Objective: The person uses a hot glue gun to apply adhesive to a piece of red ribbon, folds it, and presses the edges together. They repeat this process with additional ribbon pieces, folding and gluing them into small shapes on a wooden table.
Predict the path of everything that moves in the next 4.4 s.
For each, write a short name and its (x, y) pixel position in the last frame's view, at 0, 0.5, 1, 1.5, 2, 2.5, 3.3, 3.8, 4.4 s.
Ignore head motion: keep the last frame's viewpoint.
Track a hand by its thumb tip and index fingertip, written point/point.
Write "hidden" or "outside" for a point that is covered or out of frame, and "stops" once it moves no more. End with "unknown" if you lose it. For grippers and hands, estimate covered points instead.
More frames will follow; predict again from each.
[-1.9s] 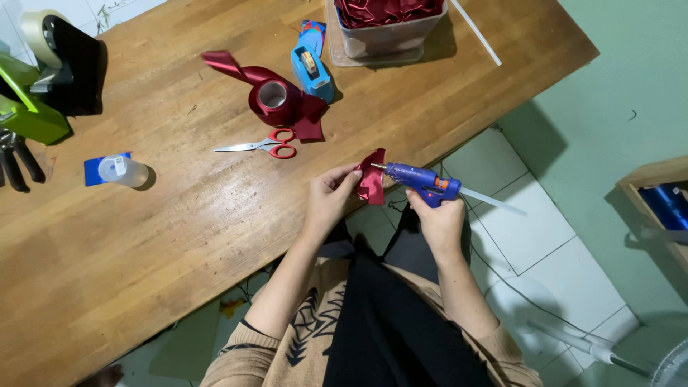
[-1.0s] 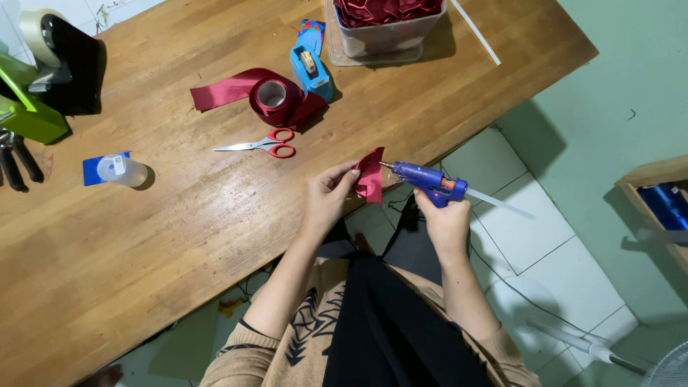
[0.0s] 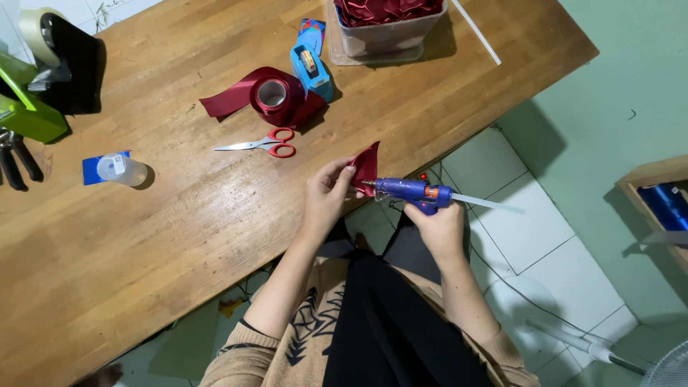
blue hot glue gun: (415, 192) (423, 191) (413, 190) (416, 105) stops
red satin ribbon piece: (365, 170) (363, 169) (363, 169) (355, 166) (353, 160) (370, 166) (386, 164) (387, 167) (392, 167)
left hand: (352, 169)/(356, 158) (348, 167)/(351, 157) (345, 168)/(348, 159) (339, 165)/(342, 156) (336, 162)/(339, 153) (356, 165)/(359, 154) (383, 192)/(393, 189) (386, 191)/(388, 186) (392, 191)/(390, 186)
right hand: (406, 207)/(420, 212) (413, 202)/(426, 212) (405, 199)/(422, 203) (410, 131)/(418, 122) (404, 128)/(423, 111) (369, 186)/(396, 154) (393, 187)/(416, 156) (396, 199)/(413, 174) (398, 193)/(405, 190)

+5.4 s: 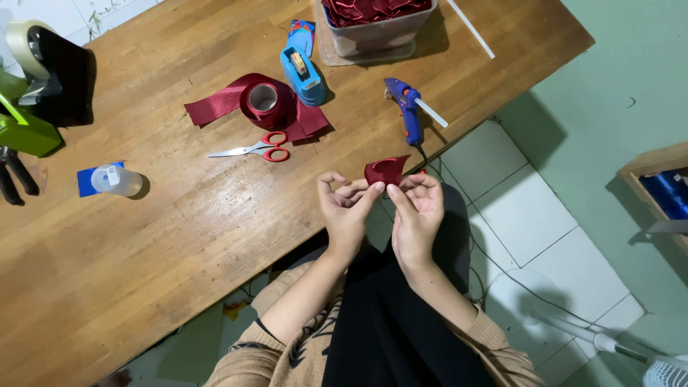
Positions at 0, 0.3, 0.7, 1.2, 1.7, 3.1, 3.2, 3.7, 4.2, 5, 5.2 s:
red satin ribbon piece: (385, 172) (386, 170) (381, 163) (391, 215) (399, 176) (398, 175) (398, 176) (398, 178) (396, 178) (390, 176) (387, 177)
left hand: (383, 187)/(362, 180) (380, 187)/(353, 179) (370, 180)/(342, 165) (371, 206)/(363, 156) (390, 203)/(382, 168) (394, 197)/(387, 190) (393, 195)/(385, 187) (387, 192)/(362, 172) (386, 191)/(353, 174) (377, 188)/(350, 171) (373, 195)/(348, 171)
right hand: (389, 186)/(413, 180) (392, 185)/(416, 176) (416, 182)/(415, 163) (453, 198)/(382, 203) (455, 185)/(410, 163) (393, 196)/(400, 192) (392, 194)/(402, 194) (394, 190)/(414, 191) (394, 191)/(420, 187) (383, 187)/(408, 172) (381, 188)/(406, 173)

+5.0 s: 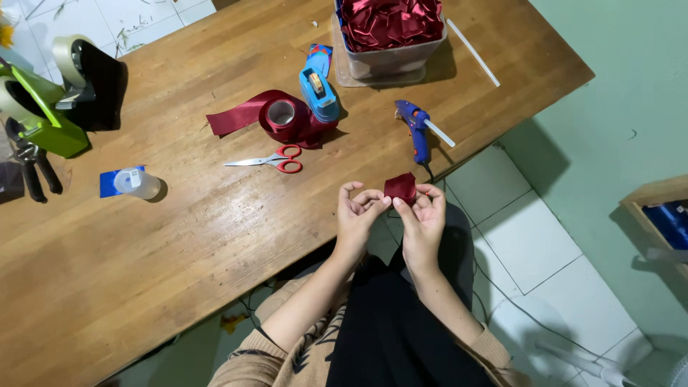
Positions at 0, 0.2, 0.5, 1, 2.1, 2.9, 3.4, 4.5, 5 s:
red satin ribbon piece: (400, 189) (397, 190) (389, 188) (399, 161) (379, 2) hidden hidden hidden hidden
left hand: (387, 200)/(361, 183) (383, 207)/(360, 183) (381, 205)/(361, 181) (330, 176)/(321, 160) (298, 151)/(294, 145) (294, 153)/(295, 148) (292, 156)/(288, 150) (307, 159)/(290, 125) (311, 141)/(312, 142)
right hand: (393, 198)/(418, 186) (391, 199)/(416, 186) (383, 201)/(406, 185) (394, 173)/(406, 166) (367, 33)/outside (370, 23)/(378, 0) (314, 109)/(296, 95) (330, 136)/(319, 126) (310, 123)/(327, 100)

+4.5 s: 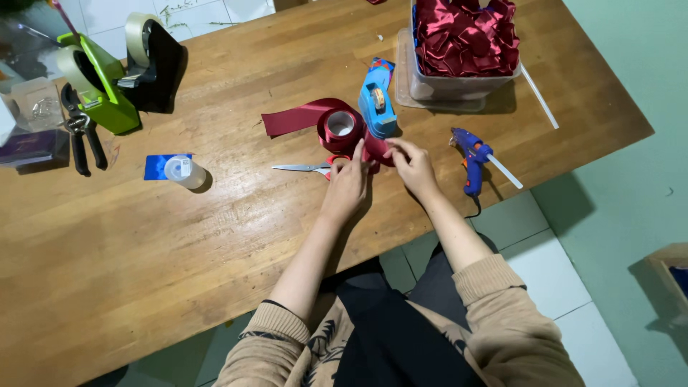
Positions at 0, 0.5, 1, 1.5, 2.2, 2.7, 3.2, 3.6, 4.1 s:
red satin ribbon piece: (377, 152) (378, 150) (378, 151) (378, 153) (377, 159) (412, 196) (418, 195) (404, 202) (404, 204)
left hand: (370, 175)/(361, 139) (375, 157)/(376, 158) (376, 158)/(371, 159) (379, 164)/(371, 164) (383, 181)/(381, 166) (402, 208)/(407, 204) (405, 218)/(410, 182) (414, 190)/(408, 177) (413, 192)/(408, 182)
right hand: (393, 154)/(384, 142) (374, 137)/(394, 117) (377, 132)/(391, 116) (372, 131)/(389, 120) (379, 130)/(398, 118) (423, 196)/(436, 183) (428, 194)/(438, 183) (411, 194)/(419, 187) (430, 190)/(433, 184)

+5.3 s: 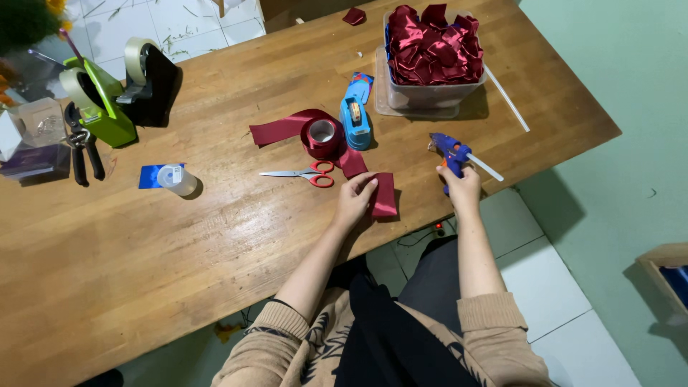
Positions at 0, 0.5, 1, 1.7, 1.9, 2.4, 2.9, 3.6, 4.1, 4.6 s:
blue hot glue gun: (453, 154) (464, 180) (452, 205) (443, 209) (442, 209) (440, 209) (446, 211) (436, 214) (432, 215) (440, 209)
left hand: (375, 181)/(378, 173) (384, 185)/(381, 181) (385, 186)/(382, 181) (387, 189)/(387, 184) (386, 189)/(385, 185) (389, 190)/(387, 184) (373, 180)/(375, 175) (366, 175)/(366, 173) stops
right hand: (439, 170)/(448, 170) (444, 194)/(450, 187) (436, 211)/(444, 213) (430, 216)/(437, 228) (429, 216)/(435, 227) (429, 217)/(436, 226) (433, 216)/(445, 223) (426, 221)/(437, 227) (425, 225)/(435, 231) (430, 218)/(443, 224)

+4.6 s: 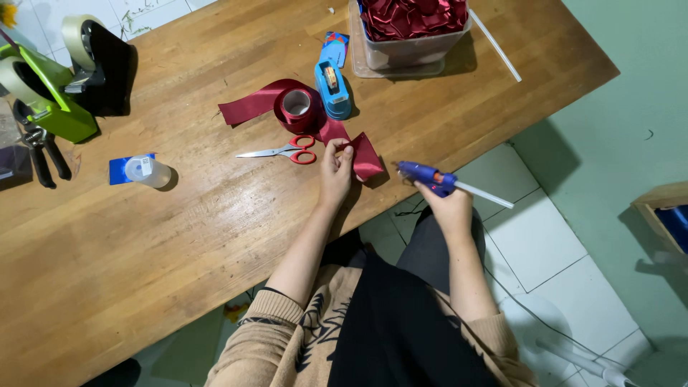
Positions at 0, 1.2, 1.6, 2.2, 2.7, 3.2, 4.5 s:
blue hot glue gun: (428, 177) (426, 112) stops
red satin ribbon piece: (365, 157) (366, 160) (369, 160) (371, 168) (382, 153) (378, 144) (370, 140)
left hand: (344, 147)/(345, 143) (353, 152)/(353, 147) (356, 152)/(356, 147) (362, 155)/(364, 148) (374, 162)/(371, 149) (373, 161)/(370, 149) (371, 160)/(364, 146)
right hand: (418, 187)/(432, 192) (419, 129)/(429, 121) (426, 145)/(449, 131) (384, 181)/(382, 178) (383, 168)/(384, 166) (382, 158)/(386, 153) (372, 156)/(376, 150)

